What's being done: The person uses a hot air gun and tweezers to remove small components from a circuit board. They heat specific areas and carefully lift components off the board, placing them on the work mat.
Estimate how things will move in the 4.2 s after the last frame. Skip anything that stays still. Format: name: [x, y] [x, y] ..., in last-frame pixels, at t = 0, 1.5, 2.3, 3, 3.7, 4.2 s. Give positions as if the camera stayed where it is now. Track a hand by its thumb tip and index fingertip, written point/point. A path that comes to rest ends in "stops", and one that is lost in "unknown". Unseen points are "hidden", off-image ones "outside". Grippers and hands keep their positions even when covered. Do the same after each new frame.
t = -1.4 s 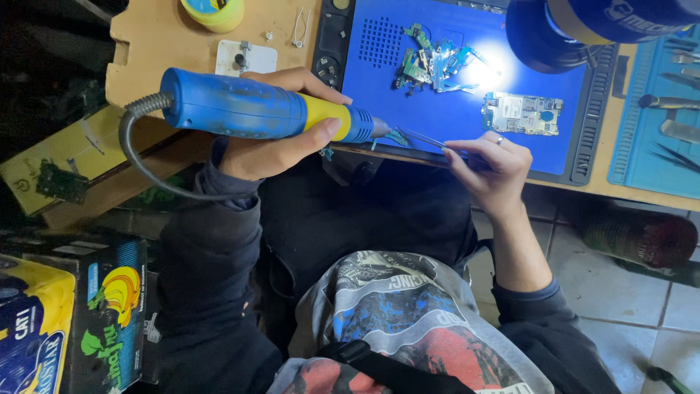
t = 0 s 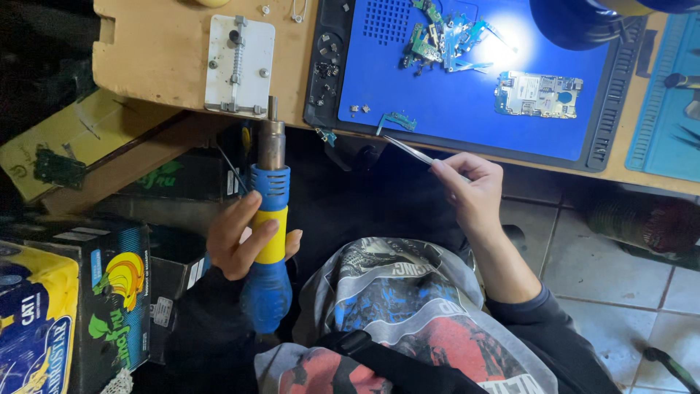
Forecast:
blue and yellow hot air gun: [269, 224] [230, 222] [248, 219] [235, 216] stops
metal tweezers: [416, 153] [311, 65] [445, 145] [444, 89] [492, 122] [446, 143]
small L-shaped teal circuit board: [398, 120] [286, 52] [291, 57] stops
small teal circuit board with thin arm: hidden hidden hidden [478, 40] [432, 158] [406, 164]
left hand: [298, 235]/[274, 222] [256, 221]/[228, 213] [280, 223]/[246, 216] [265, 219]/[228, 214] [266, 221]/[228, 215] [275, 219]/[234, 213]
right hand: [435, 161]/[437, 171] [325, 61]/[347, 85] [454, 139]/[467, 124] [471, 59]/[464, 63] [454, 155]/[464, 174] [421, 172]/[419, 181]

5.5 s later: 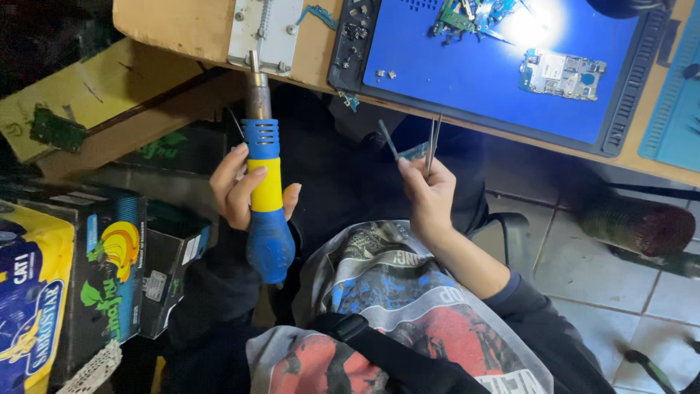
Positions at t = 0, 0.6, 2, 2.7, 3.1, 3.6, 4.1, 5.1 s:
blue and yellow hot air gun: [265, 178] [268, 182] [273, 185] [288, 188] [287, 182] [286, 183] [286, 184] [291, 187]
metal tweezers: [432, 148] [441, 126] [426, 113] [387, 164] [365, 152] [366, 154] [360, 152] [364, 147]
small teal circuit board with thin arm: [405, 150] [417, 127] [388, 108] [382, 111] stops
left hand: [298, 189]/[260, 171] [301, 194]/[268, 180] [304, 195]/[273, 180] [317, 199]/[292, 182] [315, 196]/[292, 177] [313, 197]/[288, 177] [313, 197]/[289, 177] [318, 202]/[296, 183]
right hand: [400, 161]/[403, 176] [405, 133]/[404, 146] [394, 118]/[388, 122] [396, 126]/[399, 117] [380, 118]/[371, 106] [380, 118]/[373, 108] [376, 116]/[368, 106] [378, 114]/[374, 109]

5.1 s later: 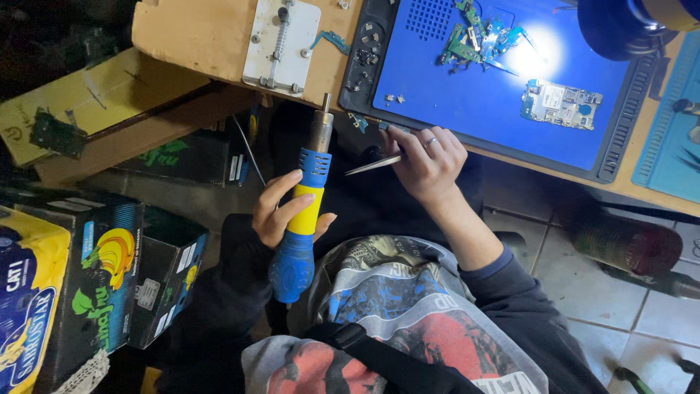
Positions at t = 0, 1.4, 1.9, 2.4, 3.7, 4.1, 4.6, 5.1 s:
blue and yellow hot air gun: [306, 202] [407, 184] [413, 187] [382, 170] [388, 149] [385, 145] stops
metal tweezers: [377, 164] [448, 213] hidden hidden [436, 176] [432, 177] stops
left hand: [332, 217]/[312, 199] [322, 156]/[340, 185] [360, 191]/[353, 162] [394, 178]/[388, 155] [403, 156]/[386, 134] [399, 155]/[382, 133] stops
right hand: [393, 134]/[389, 128] [364, 213]/[397, 192] [389, 192]/[413, 178] [379, 178]/[398, 168] [414, 178]/[432, 184] stops

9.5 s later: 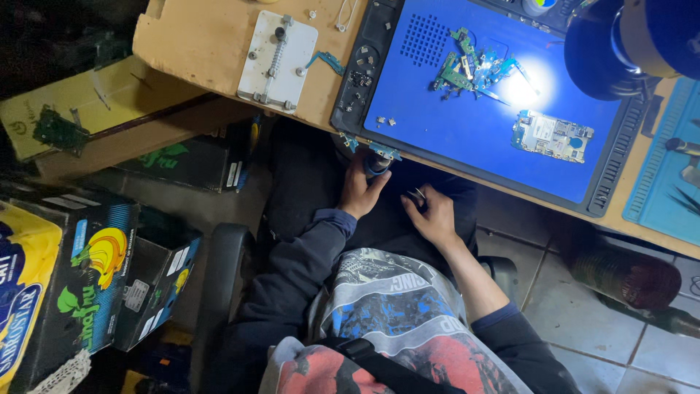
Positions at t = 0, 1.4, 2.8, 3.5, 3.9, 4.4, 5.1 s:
metal tweezers: [419, 198] [418, 198] [418, 198] [427, 200] [446, 164] [422, 170] [423, 168]
right hand: [404, 201]/[420, 205] [404, 201]/[419, 204] [404, 200]/[419, 203] [436, 207]/[442, 198] [460, 181]/[459, 170] [436, 178]/[443, 173] [432, 174]/[438, 171]

